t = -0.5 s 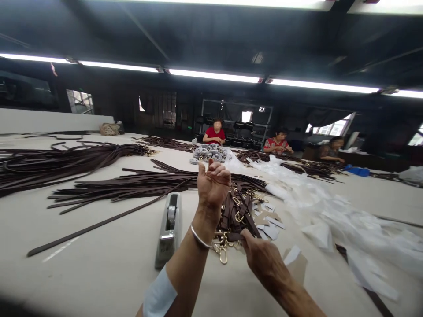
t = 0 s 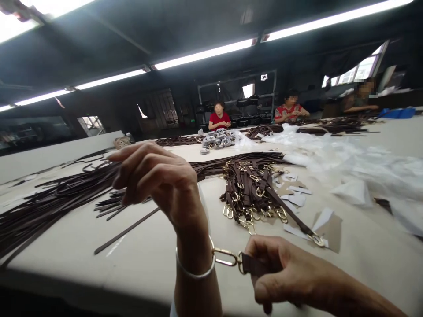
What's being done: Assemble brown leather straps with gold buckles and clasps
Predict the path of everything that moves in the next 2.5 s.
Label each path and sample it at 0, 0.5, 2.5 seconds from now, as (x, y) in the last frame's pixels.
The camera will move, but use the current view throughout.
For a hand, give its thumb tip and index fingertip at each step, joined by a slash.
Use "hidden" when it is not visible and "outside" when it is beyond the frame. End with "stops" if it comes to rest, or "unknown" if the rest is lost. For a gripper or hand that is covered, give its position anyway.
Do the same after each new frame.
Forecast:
short brown strap with gold clasp: (251, 264) (262, 306) hidden
left hand: (139, 151)/(142, 144) (121, 170)/(142, 152) unknown
right hand: (257, 297)/(253, 277) (235, 275)/(236, 291) unknown

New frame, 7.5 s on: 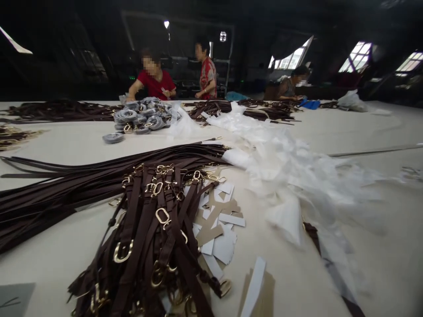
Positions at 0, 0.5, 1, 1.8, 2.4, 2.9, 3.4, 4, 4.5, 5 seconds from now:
pile of short brown straps with gold clasps: (152, 242) (152, 242) (152, 242) (139, 256) (114, 244) (120, 249) (126, 250) (160, 258) (161, 257) (126, 253)
white and tan paper scraps: (219, 229) (219, 229) (219, 229) (219, 229) (219, 229) (244, 256) (260, 244) (264, 225) (265, 233) (265, 233)

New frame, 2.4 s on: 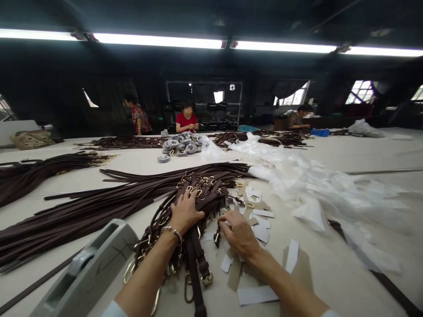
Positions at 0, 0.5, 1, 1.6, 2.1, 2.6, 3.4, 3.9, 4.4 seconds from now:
grey tape dispenser: (89, 273) (89, 273) (89, 273) (89, 273) (89, 273) (89, 273) (71, 279) (29, 299) outside
pile of short brown straps with gold clasps: (185, 220) (190, 223) (189, 230) (216, 233) (218, 230) (204, 221) stops
white and tan paper scraps: (258, 227) (280, 237) (292, 233) (290, 215) (313, 285) stops
left hand: (199, 215)/(197, 192) (202, 215)/(196, 192) (194, 204)/(185, 192) (200, 191)/(199, 181) (197, 197)/(204, 192) (191, 205)/(192, 193) (139, 231)/(141, 224) (109, 251)/(113, 235) (36, 240)/(45, 224)
right hand: (221, 223)/(216, 224) (244, 214)/(241, 205) (256, 207)/(257, 206) (259, 211)/(253, 204) (261, 212)/(254, 203) (273, 210)/(264, 209) unknown

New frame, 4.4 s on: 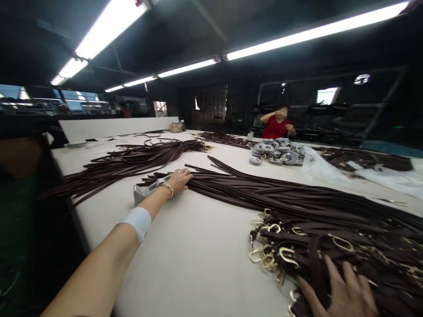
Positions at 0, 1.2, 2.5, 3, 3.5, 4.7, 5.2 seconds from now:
grey tape dispenser: (149, 189) (158, 191) stops
long brown leather strap: hidden (248, 192) hidden outside hidden hidden hidden
left hand: (191, 187)/(195, 179) (257, 195)/(254, 190) outside unknown

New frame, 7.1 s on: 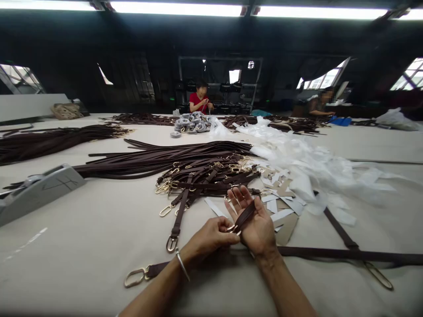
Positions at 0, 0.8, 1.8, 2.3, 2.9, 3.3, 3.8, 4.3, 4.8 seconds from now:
long brown leather strap: (317, 253) (290, 240) (289, 242) (299, 244) (314, 251) (310, 245) (313, 241) (311, 239) (305, 238)
short brown strap with gold buckle and clasp: (162, 269) (151, 270) (149, 269) (148, 267) (147, 267) (153, 262) (155, 260) (159, 257) (159, 257)
left hand: (241, 240)/(236, 232) (221, 222)/(221, 229) (214, 223)/(217, 208) (213, 221)/(216, 206) (222, 235)/(225, 211) (222, 229)/(225, 222) (220, 221)/(218, 211) (227, 233)/(228, 219) (229, 238)/(225, 226)
right hand: (257, 194)/(246, 188) (230, 208)/(227, 206) (223, 214)/(225, 215) (220, 225)/(216, 222) (216, 216)/(214, 208) (214, 206)/(210, 203) (223, 206)/(237, 215) (223, 213)/(228, 223) (220, 218)/(232, 229)

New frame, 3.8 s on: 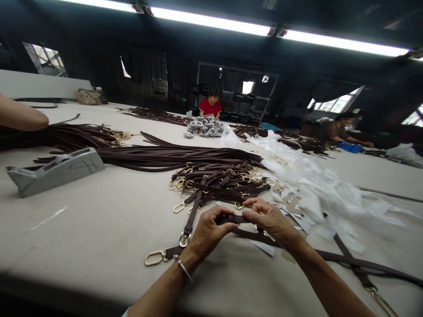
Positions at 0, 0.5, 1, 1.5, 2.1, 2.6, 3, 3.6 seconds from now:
long brown leather strap: (334, 258) (329, 257) (323, 255) (322, 255) (336, 262) (340, 263) (340, 268) (338, 275)
short brown strap with gold buckle and clasp: (175, 252) (176, 250) (176, 250) (182, 248) (184, 249) (189, 242) (202, 240) (193, 237)
left hand: (237, 225)/(235, 216) (241, 238)/(243, 225) (243, 244)/(239, 231) (243, 240)/(242, 230) (241, 232)/(236, 227) (239, 227)/(237, 235) (216, 230)/(215, 238) (227, 241)/(225, 234)
right hand: (243, 211)/(254, 223) (241, 219)/(244, 229) (238, 223)/(249, 235) (242, 219)/(242, 231) (243, 237)/(237, 225) (240, 232)/(234, 227) (243, 242)/(241, 233) (223, 227)/(232, 243)

